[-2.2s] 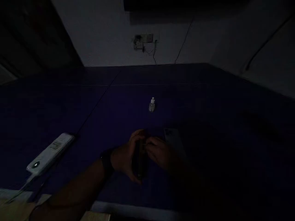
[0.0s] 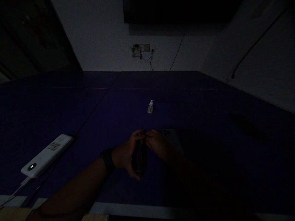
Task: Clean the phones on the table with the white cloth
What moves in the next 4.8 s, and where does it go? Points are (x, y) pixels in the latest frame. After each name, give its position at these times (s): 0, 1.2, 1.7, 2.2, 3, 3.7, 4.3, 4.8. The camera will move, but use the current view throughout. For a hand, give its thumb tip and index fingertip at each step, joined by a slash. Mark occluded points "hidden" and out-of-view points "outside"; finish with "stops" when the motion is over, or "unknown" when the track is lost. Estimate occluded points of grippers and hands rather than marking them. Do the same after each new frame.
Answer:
right hand: (145, 141)/(142, 144) (144, 146)/(141, 148) (144, 151)/(142, 153) (142, 157)/(142, 160) (145, 155)/(142, 153) (145, 166)/(147, 168) (145, 158)/(148, 161) (145, 162)/(146, 164)

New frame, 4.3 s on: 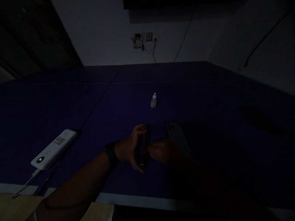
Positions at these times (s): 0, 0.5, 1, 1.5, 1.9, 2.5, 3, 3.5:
dark phone with gold edges: (142, 148) (143, 148) (143, 149) (143, 149) (143, 149) (142, 145) (153, 149) (144, 138)
small white cloth: hidden hidden (149, 154) hidden hidden hidden (166, 163) hidden
left hand: (140, 183)/(148, 132) (140, 183)/(147, 132) (140, 184)/(148, 132) (140, 183)/(148, 132) (141, 182)/(148, 132) (139, 174)/(144, 126) (153, 167)/(154, 132) (149, 163)/(149, 134)
right hand: (149, 152)/(151, 155) (149, 156)/(150, 157) (153, 156)/(152, 157) (151, 158)/(148, 160) (149, 168)/(147, 169) (146, 166)/(146, 169) (153, 164)/(155, 164) (153, 144)/(149, 146)

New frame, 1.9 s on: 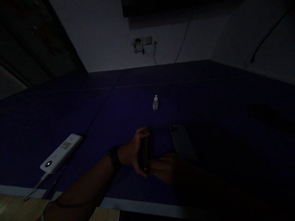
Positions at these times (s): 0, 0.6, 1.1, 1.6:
dark phone with gold edges: (146, 152) (144, 148) (155, 152) (147, 141)
left hand: (144, 186)/(150, 134) (142, 178)/(146, 129) (156, 170)/(156, 134) (152, 167)/(151, 136)
right hand: (152, 172)/(150, 173) (149, 170)/(149, 173) (156, 168)/(157, 167) (156, 147)/(152, 149)

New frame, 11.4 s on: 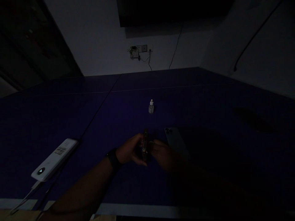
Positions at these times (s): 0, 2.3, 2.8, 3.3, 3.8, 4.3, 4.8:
small white cloth: hidden (150, 141) hidden hidden hidden (155, 159) (157, 168)

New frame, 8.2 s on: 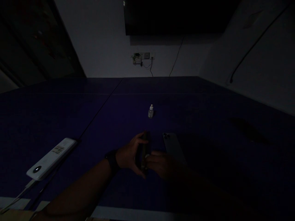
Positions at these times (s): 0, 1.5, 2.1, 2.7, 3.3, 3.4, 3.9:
right hand: (146, 166)/(145, 169) (145, 164)/(143, 167) (148, 151)/(145, 154) (147, 151)/(145, 154) (146, 152)/(144, 155) (146, 156)/(145, 160) (149, 152)/(145, 152)

